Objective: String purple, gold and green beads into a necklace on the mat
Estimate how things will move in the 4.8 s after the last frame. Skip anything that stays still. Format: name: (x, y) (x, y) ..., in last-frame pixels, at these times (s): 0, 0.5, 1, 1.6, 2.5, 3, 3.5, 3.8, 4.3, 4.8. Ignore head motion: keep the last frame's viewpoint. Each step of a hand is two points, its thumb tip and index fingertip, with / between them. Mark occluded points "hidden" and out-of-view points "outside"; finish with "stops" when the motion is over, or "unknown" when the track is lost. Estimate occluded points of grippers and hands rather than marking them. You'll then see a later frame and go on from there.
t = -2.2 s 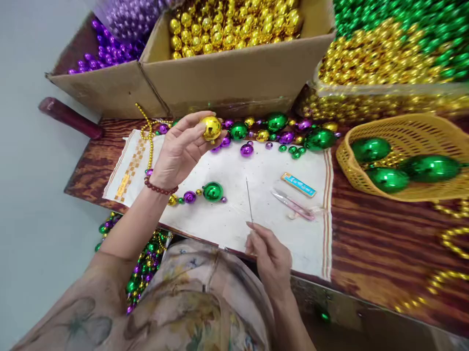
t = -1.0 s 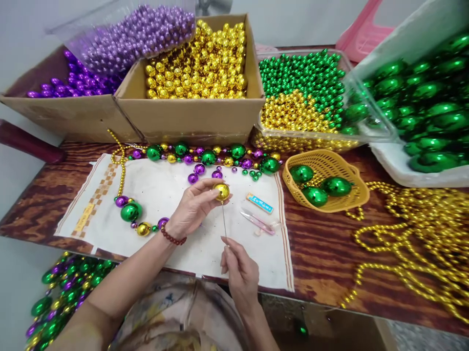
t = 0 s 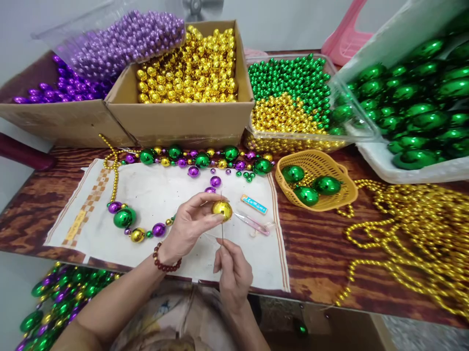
large gold bead: (222, 211) (240, 231) (240, 231) (253, 232) (259, 240) (252, 243) stops
small green bead: hidden hidden hidden hidden (249, 185) (238, 187) (238, 189) (240, 193) (235, 190) (240, 195)
long beading needle: (222, 228) (242, 216) (241, 214) (255, 214) (255, 224) (248, 228) stops
left hand: (224, 216)/(223, 200) (212, 186)/(215, 182) (211, 172)/(213, 174) (226, 178)/(222, 177) (249, 182)/(256, 181) (237, 180)/(241, 189) (238, 185)/(245, 189) (241, 190)/(246, 187) (236, 186)/(239, 184) (243, 187)/(245, 193)
right hand: (223, 247)/(214, 240) (237, 245)/(232, 248) (239, 244)/(233, 244) (252, 244)/(244, 246) (263, 256)/(256, 258) (258, 262)/(250, 260) stops

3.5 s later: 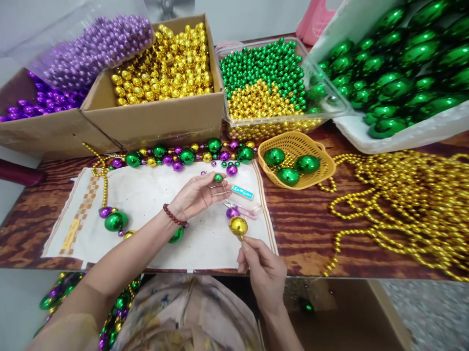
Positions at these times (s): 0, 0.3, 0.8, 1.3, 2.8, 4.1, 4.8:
large gold bead: (238, 226) (238, 228) (238, 229) (238, 228) (232, 225) (219, 226) (217, 221)
small green bead: (218, 177) (219, 180) (213, 178) (218, 182) (230, 213) (217, 215) (215, 212)
large purple bead: (232, 213) (232, 213) (232, 213) (232, 213) (211, 187) (205, 177) (204, 186)
long beading needle: (232, 214) (232, 214) (233, 215) (232, 214) (229, 203) (214, 204) (214, 205)
left hand: (217, 173)/(224, 177) (219, 177)/(224, 174) (214, 174)/(218, 173) (220, 174)/(224, 180) (220, 198)/(216, 176) (207, 179)/(206, 168) (207, 194)/(203, 176)
right hand: (244, 243)/(237, 244) (244, 245)/(238, 245) (246, 246)/(239, 246) (245, 244)/(238, 245) (234, 236)/(230, 240) (223, 238)/(217, 241) (220, 230)/(214, 239)

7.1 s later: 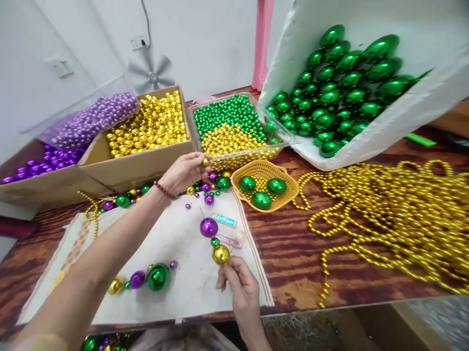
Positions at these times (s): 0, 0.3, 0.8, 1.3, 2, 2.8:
large gold bead: (221, 255) (209, 252) (203, 254) (193, 250) (184, 253) (189, 260)
small green bead: (215, 243) (202, 239) (196, 242) (189, 238) (191, 241) (199, 254)
large purple bead: (209, 228) (195, 225) (188, 229) (184, 224) (201, 231) (212, 252)
small gold bead: (206, 161) (176, 204) (167, 209) (173, 214) (207, 220) (224, 247)
long beading needle: (203, 214) (198, 232) (192, 236) (187, 233) (217, 237) (245, 235)
partly strung bead necklace: (116, 286) (116, 286) (116, 286) (116, 286) (116, 286) (102, 271)
left hand: (208, 157)/(210, 158) (175, 197)/(178, 198) (165, 203)/(171, 205) (171, 206)/(179, 208) (209, 216)/(215, 221) (228, 242)/(232, 253)
right hand: (228, 264)/(223, 275) (216, 262)/(215, 273) (208, 264)/(209, 273) (196, 258)/(197, 269) (222, 239)/(221, 237) (232, 234)/(232, 236)

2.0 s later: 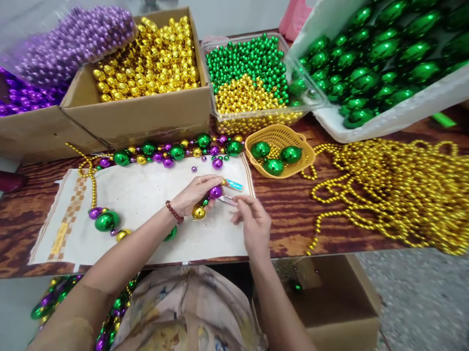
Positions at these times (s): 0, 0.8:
small green bead: (205, 202) (212, 213)
large purple bead: (215, 193) (226, 212)
small gold bead: (223, 182) (239, 208)
long beading needle: (230, 199) (262, 198)
left hand: (227, 178)/(230, 184) (245, 204)/(245, 213)
right hand: (237, 201)/(234, 199) (248, 197)/(246, 198)

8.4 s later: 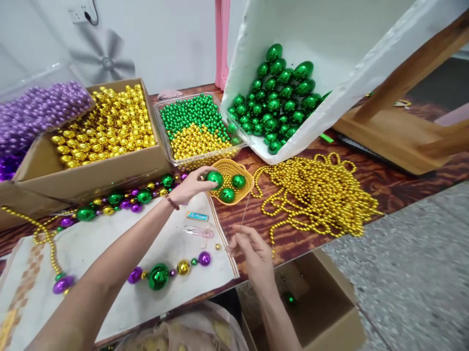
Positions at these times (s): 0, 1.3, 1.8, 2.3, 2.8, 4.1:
large green bead: (214, 180) (155, 194) (148, 196) (147, 207) (147, 210) (161, 219)
long beading needle: (245, 211) (182, 238) (179, 230) (174, 226) (171, 227) (162, 204)
left hand: (219, 185)/(220, 173) (150, 184)/(160, 181) (149, 194)/(155, 183) (150, 205)/(152, 192) (147, 205)/(153, 196) (160, 216)/(161, 208)
right hand: (237, 234)/(232, 231) (190, 252)/(183, 249) (187, 249)/(180, 247) (178, 242)/(172, 241) (176, 244)/(170, 243) (172, 234)/(167, 233)

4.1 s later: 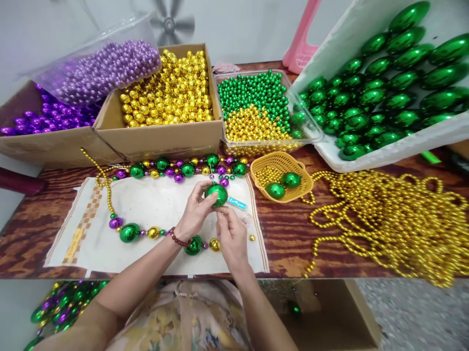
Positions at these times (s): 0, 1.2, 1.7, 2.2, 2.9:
large green bead: (216, 196) (226, 205) (223, 210) (221, 211) (217, 199)
long beading needle: (213, 182) (220, 194) (214, 197) (213, 199) (226, 204)
left hand: (218, 193)/(214, 186) (204, 186)/(206, 186) (197, 179)/(199, 176) (197, 179)/(203, 176) (211, 178)/(216, 180)
right hand: (220, 214)/(213, 211) (230, 218)/(229, 221) (231, 224)/(229, 226) (231, 225)/(228, 228) (222, 211)/(228, 205)

